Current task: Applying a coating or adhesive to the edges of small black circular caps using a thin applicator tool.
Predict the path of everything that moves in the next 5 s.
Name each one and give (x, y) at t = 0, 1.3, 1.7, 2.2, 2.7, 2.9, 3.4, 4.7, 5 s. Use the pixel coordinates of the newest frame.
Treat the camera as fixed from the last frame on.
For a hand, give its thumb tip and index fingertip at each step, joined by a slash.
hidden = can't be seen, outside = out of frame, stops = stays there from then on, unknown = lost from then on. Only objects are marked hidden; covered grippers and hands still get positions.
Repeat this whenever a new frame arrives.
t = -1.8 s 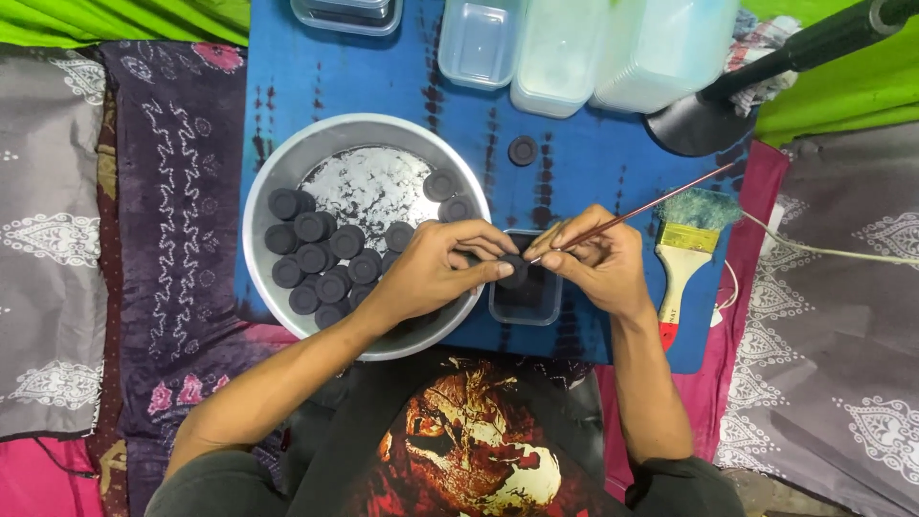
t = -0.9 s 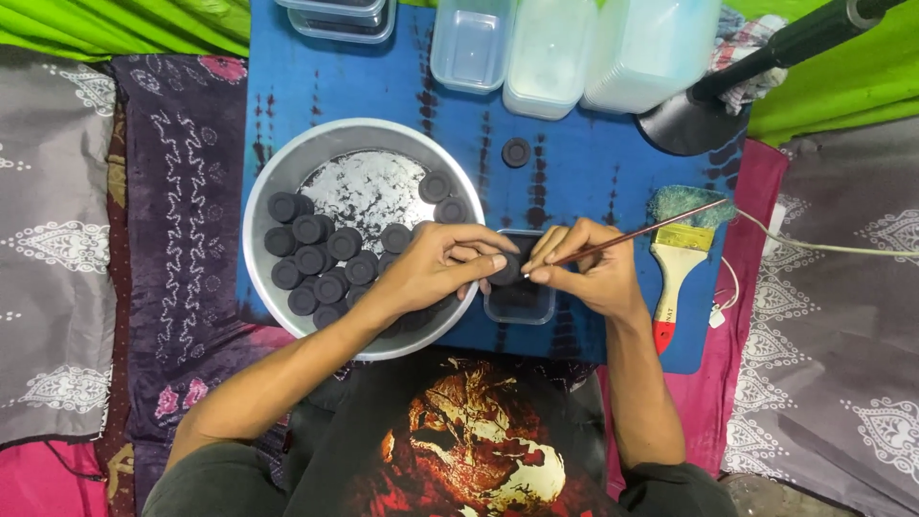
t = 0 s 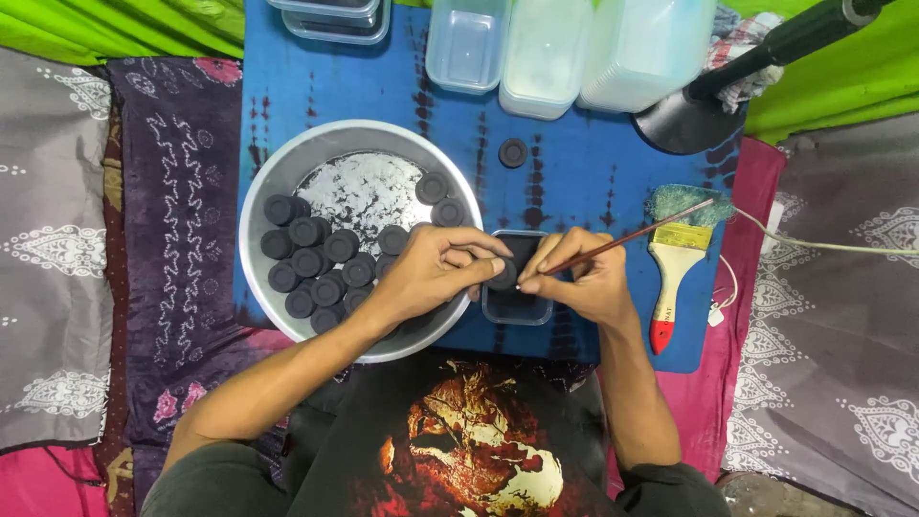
thin red-handled applicator brush: (616, 244) (620, 238) (634, 224) (649, 226) (644, 226) (640, 220) (639, 222) (642, 230) (646, 230)
black circular cap: (501, 273) (512, 264) stops
left hand: (496, 265)/(508, 253) (516, 286)/(522, 244) (521, 273)/(519, 256) (522, 273)/(521, 256) (520, 276)/(516, 262) (515, 277)/(511, 263) (515, 272)/(510, 257) stops
right hand: (512, 285)/(543, 278) (527, 274)/(532, 258) (546, 247)/(551, 242) (551, 235)/(560, 242) (549, 237)/(560, 244) (549, 240)/(559, 245) (546, 240)/(559, 244) (537, 256)/(556, 259) (542, 251)/(558, 256)

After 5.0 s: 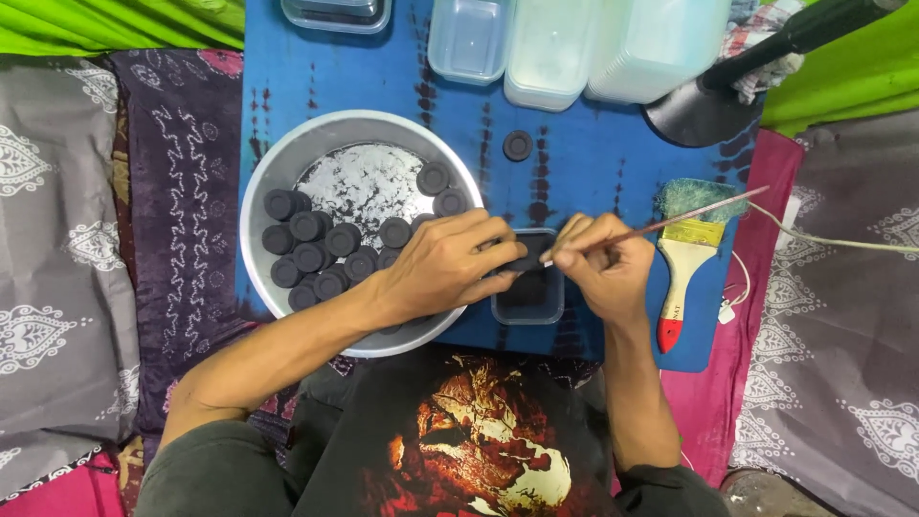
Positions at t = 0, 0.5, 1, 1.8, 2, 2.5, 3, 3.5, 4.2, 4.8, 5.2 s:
thin red-handled applicator brush: (655, 227) (650, 229) (651, 238) (652, 248) (658, 239) (646, 231) (647, 228) (640, 214) (651, 221) (642, 221) (640, 225)
right hand: (547, 249)/(564, 253) (542, 249)/(560, 254) (536, 249)/(556, 252) (538, 256)/(562, 255) (550, 246)/(571, 249) (540, 255)/(563, 254) (543, 247)/(567, 249) (541, 234)/(564, 241) (549, 230)/(570, 235) (538, 234)/(561, 240) (538, 250)/(561, 250)

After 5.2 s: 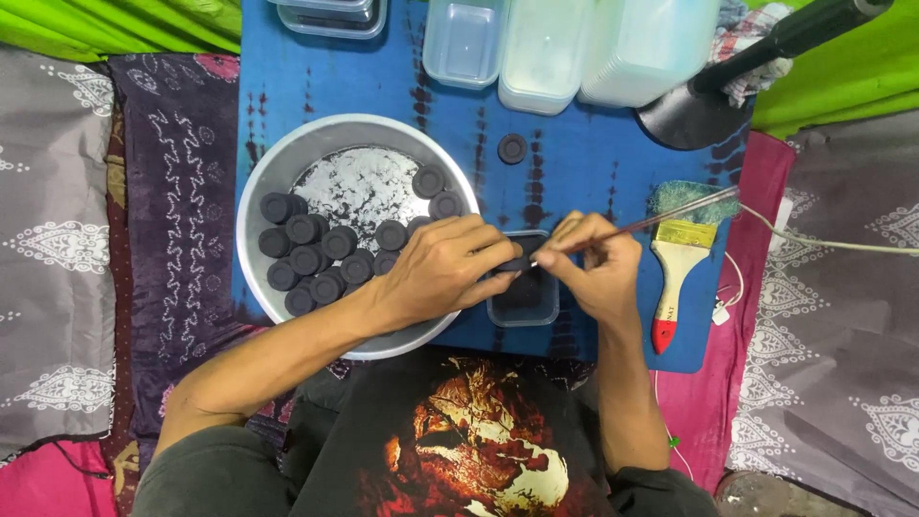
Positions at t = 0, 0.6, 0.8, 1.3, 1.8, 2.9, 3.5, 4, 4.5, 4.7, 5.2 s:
right hand: (533, 251)/(556, 252) (543, 252)/(565, 253) (548, 259)/(568, 259) (543, 243)/(565, 245) (550, 236)/(569, 243) (537, 237)/(558, 244) (543, 251)/(563, 253) (536, 246)/(561, 250) (541, 236)/(564, 245) stops

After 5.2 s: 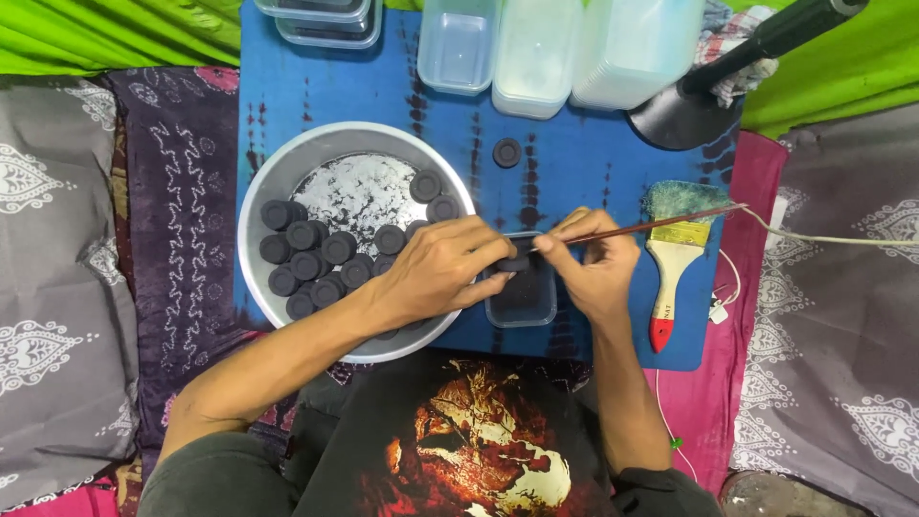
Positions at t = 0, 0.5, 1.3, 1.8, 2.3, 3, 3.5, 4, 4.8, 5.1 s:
small clear tub with black contents: (521, 280) (521, 280) (520, 279) (516, 243) stops
right hand: (536, 237)/(558, 243) (544, 244)/(565, 248) (539, 237)/(560, 244) (545, 223)/(567, 234) (533, 238)/(554, 240) (534, 239)/(558, 241) (543, 231)/(562, 235) (545, 239)/(564, 243) (551, 225)/(570, 229) (551, 243)/(571, 245)

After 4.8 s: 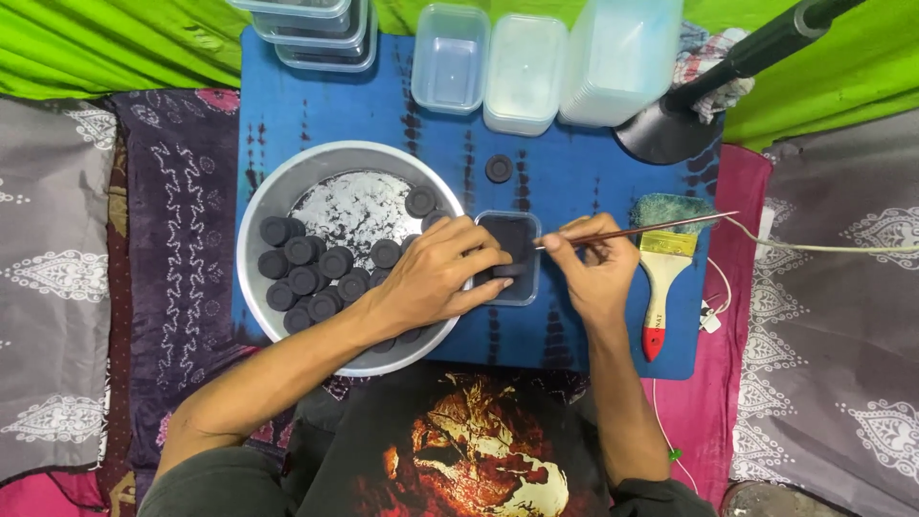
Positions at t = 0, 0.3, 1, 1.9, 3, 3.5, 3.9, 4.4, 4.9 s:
right hand: (542, 237)/(560, 241) (542, 255)/(561, 257) (536, 258)/(556, 258) (533, 248)/(554, 251) (540, 242)/(557, 246) (543, 251)/(562, 253) (539, 249)/(559, 253) (537, 257)/(554, 256) (534, 246)/(554, 250)

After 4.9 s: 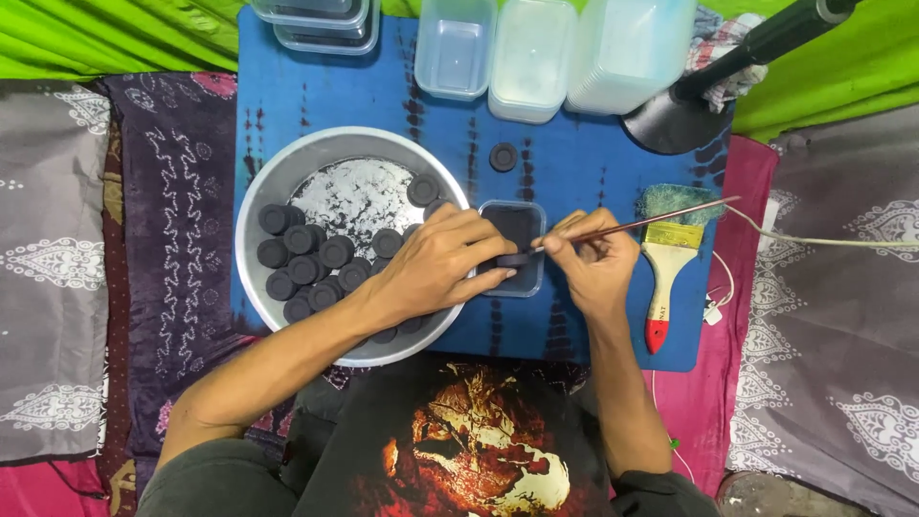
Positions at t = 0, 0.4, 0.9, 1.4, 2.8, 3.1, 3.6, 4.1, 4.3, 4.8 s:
left hand: (512, 271)/(510, 256) (510, 271)/(508, 256) (513, 272)/(509, 257) (512, 271)/(511, 253) (511, 273)/(506, 258) (511, 271)/(507, 256) (511, 271)/(505, 257) (507, 268)/(512, 249) (507, 262)/(520, 229) (514, 276)/(522, 229)
right hand: (540, 236)/(560, 240) (537, 242)/(557, 244) (547, 231)/(564, 237) (541, 245)/(562, 247) (540, 232)/(560, 236) (541, 246)/(563, 246) (532, 244)/(555, 248) (547, 228)/(564, 230) (532, 251)/(543, 231) (524, 253)/(528, 238)

